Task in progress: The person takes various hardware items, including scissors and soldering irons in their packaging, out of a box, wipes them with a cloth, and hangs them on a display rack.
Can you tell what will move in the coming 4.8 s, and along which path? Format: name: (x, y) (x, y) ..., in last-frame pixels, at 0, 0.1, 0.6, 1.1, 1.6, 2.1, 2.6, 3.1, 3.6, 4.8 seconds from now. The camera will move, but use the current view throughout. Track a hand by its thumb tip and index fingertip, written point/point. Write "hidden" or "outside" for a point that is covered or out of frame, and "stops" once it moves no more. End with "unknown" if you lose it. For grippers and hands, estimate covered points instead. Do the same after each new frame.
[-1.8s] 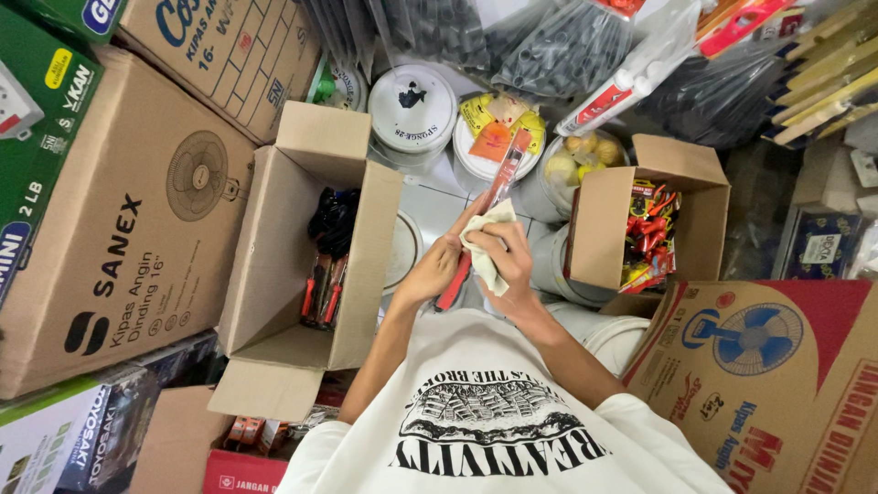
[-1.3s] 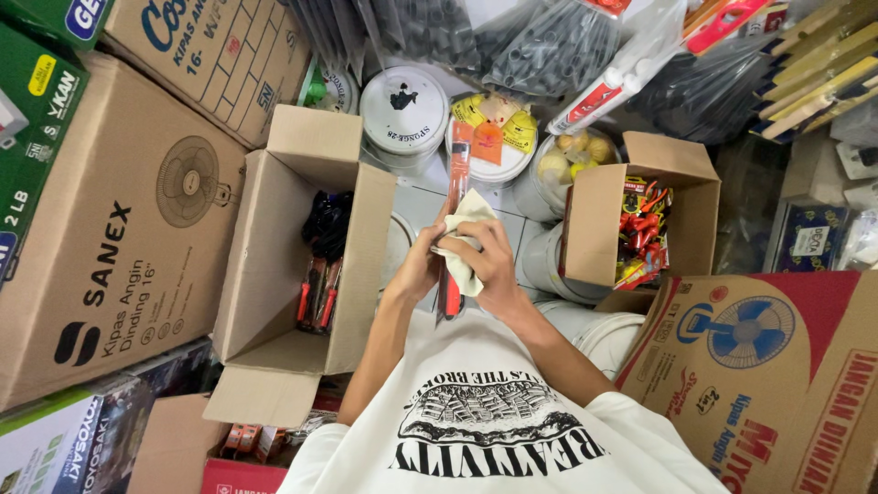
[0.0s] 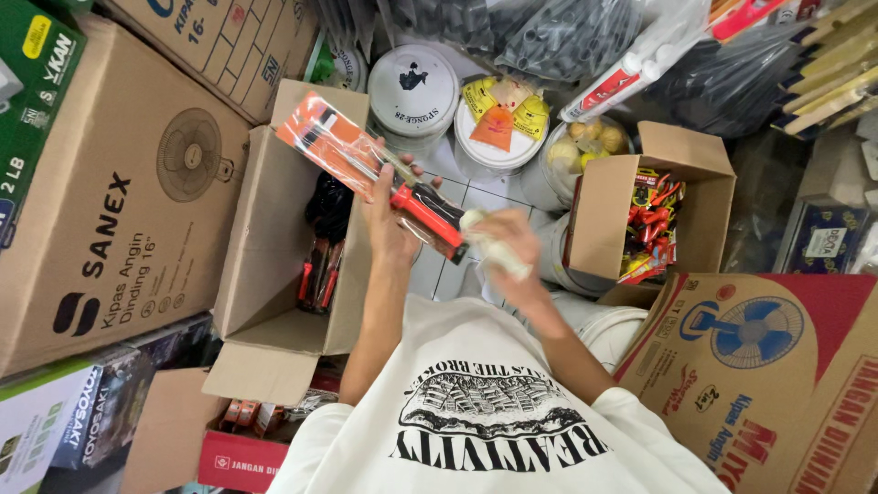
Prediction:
soldering iron in orange blister pack: (373, 176) (370, 170) (369, 192) (425, 185) (439, 189) (520, 176) (550, 148) (537, 153) (541, 144) (569, 109)
pale cream wiping cloth: (494, 244) (474, 256) (490, 261) (503, 240) (528, 241) (579, 150) (602, 123) (580, 143) (584, 122) (625, 127)
left hand: (382, 169)/(380, 145) (384, 172)/(377, 146) (360, 180)/(363, 156) (432, 187)/(443, 177) (442, 185)/(439, 170) (528, 190)/(517, 160) (557, 168)/(539, 154) (519, 135)/(513, 120) (525, 142)/(526, 127) (552, 98)/(562, 83)
right hand: (477, 251)/(473, 235) (462, 263)/(454, 253) (475, 266)/(469, 256) (487, 234)/(488, 221) (516, 227)/(516, 221) (563, 129)/(568, 122) (584, 108)/(589, 99) (556, 137)/(571, 119) (567, 111)/(579, 97) (601, 124)/(609, 99)

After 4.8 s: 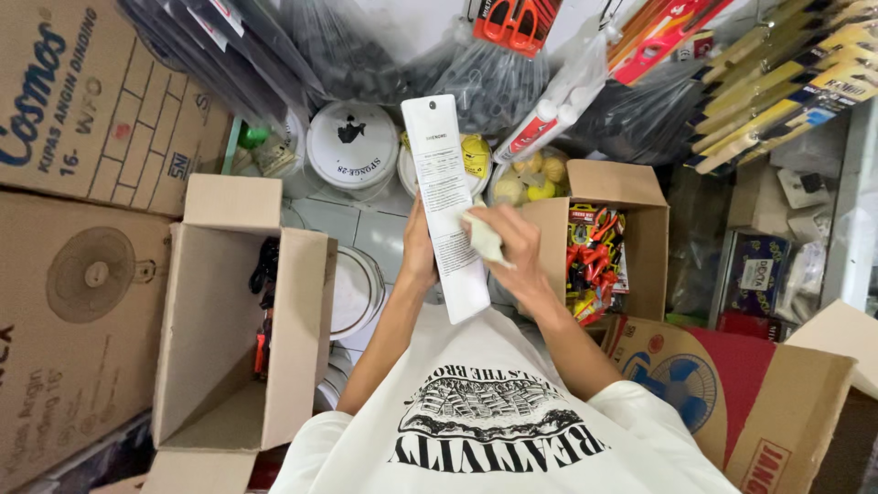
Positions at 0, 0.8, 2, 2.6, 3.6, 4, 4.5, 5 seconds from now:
soldering iron in orange blister pack: (446, 206) (485, 206) (489, 218) (489, 216) (538, 133) (566, 108) (612, 22) (626, 3)
pale cream wiping cloth: (486, 239) (509, 192) (504, 171) (560, 128) (586, 160) (626, 103) (677, 7) outside
left hand: (425, 199)/(437, 179) (471, 188)/(477, 157) (476, 204)/(490, 183) (480, 190)/(496, 171) (540, 177)/(514, 122) (557, 58)/(553, 52) outside outside
right hand: (464, 235)/(465, 214) (492, 190)/(496, 175) (492, 174)/(490, 155) (550, 108)/(565, 97) (566, 132)/(579, 130) (612, 67)/(618, 73) outside outside

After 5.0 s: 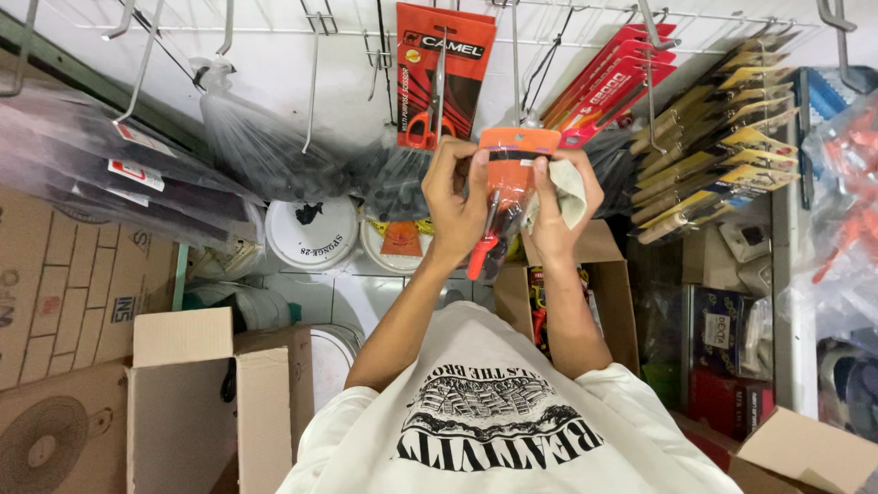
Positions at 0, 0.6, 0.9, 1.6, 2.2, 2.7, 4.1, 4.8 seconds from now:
soldering iron in orange blister pack: (506, 199) (503, 208) (502, 212) (508, 138) (495, 34) (490, 18) (506, 13) (512, 28)
pale cream wiping cloth: (565, 192) (567, 187) (566, 184) (554, 144) (530, 43) (524, 26) (537, 48) (506, 161)
left hand: (482, 154)/(481, 159) (480, 153)/(478, 162) (479, 154)/(478, 164) (477, 114)/(478, 108) (469, 22)/(467, 17) (464, 13)/outside (474, 57)/outside (463, 181)/(463, 134)
right hand: (539, 160)/(545, 163) (536, 156)/(537, 161) (535, 155)/(539, 166) (529, 118)/(537, 132) (516, 24)/(524, 23) (507, 9)/outside (532, 43)/(538, 19) (505, 148)/(510, 127)

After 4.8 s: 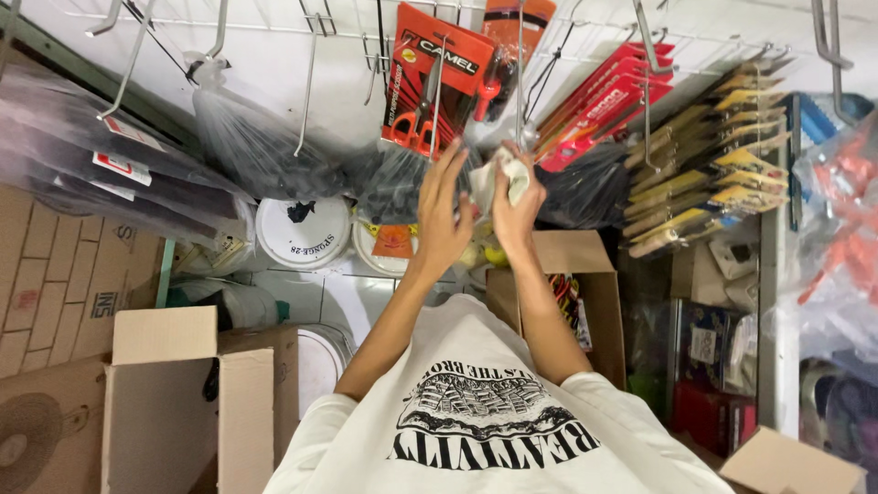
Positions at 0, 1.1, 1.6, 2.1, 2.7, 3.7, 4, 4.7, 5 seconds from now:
pale cream wiping cloth: (501, 178) (322, 480) outside outside outside outside outside outside outside
left hand: (459, 196)/(461, 151) outside outside outside outside outside outside outside outside
right hand: (500, 166)/(505, 146) (304, 486)/(313, 458) outside outside outside outside outside outside outside

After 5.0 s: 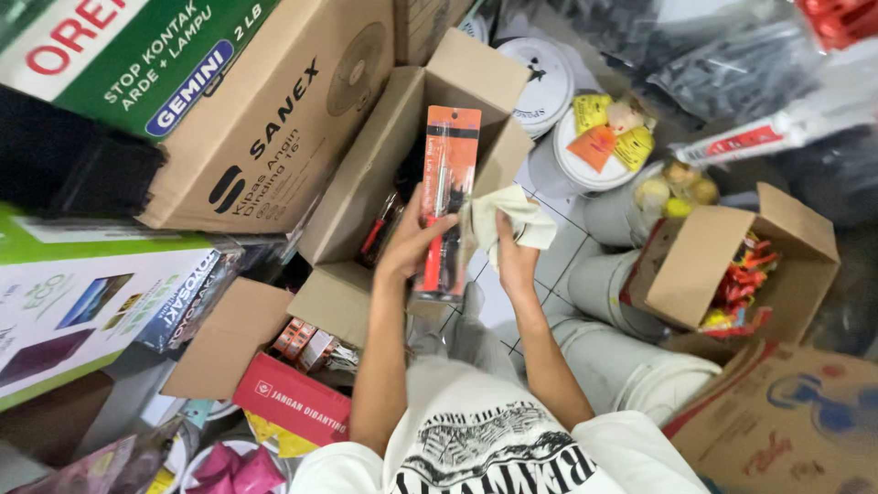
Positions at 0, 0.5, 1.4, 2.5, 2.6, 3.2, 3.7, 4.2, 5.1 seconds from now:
pale cream wiping cloth: (510, 220) (624, 248) (708, 252) (612, 295) (623, 289) (610, 307) (583, 330) (634, 279) (643, 271)
soldering iron in orange blister pack: (444, 203) (554, 236) (613, 218) (493, 173) (492, 175) (516, 160) (491, 178) (545, 208) (571, 235)
left hand: (456, 221)/(446, 183) (579, 263)/(569, 215) (642, 261)/(621, 200) (536, 187)/(542, 172) (518, 189)/(546, 172) (544, 205)/(528, 168) (511, 202)/(499, 168) (552, 223)/(581, 209) (564, 246)/(589, 250)
right hand: (498, 214)/(509, 199) (602, 238)/(610, 231) (680, 236)/(694, 227) (592, 279)/(598, 271) (603, 278)/(610, 265) (599, 308)/(613, 285) (575, 323)/(582, 300) (616, 277)/(628, 255) (623, 250)/(646, 242)

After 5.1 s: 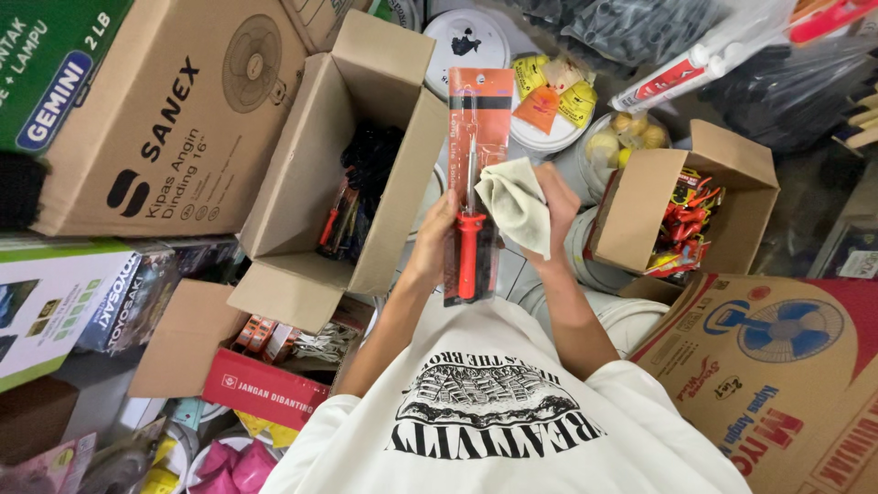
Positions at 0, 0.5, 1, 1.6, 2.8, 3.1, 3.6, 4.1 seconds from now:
pale cream wiping cloth: (516, 204) (538, 223) (535, 188) (510, 208) (512, 144) (477, 213) (503, 195) (554, 162)
soldering iron in orange blister pack: (475, 185) (453, 189) (480, 199) (435, 256) (466, 200) (454, 190) (461, 203) (474, 188)
left hand: (448, 192)/(480, 195) (414, 183)/(466, 181) (442, 198)/(479, 190) (417, 219)/(470, 216) (447, 214)/(461, 170) (439, 210)/(452, 164) (444, 220)/(462, 174) (441, 233)/(462, 186)
right hand: (496, 187)/(514, 176) (517, 213)/(527, 198) (520, 187)/(526, 162) (497, 207)/(501, 196) (504, 151)/(515, 129) (468, 218)/(473, 188) (502, 198)/(509, 162) (538, 152)/(555, 134)

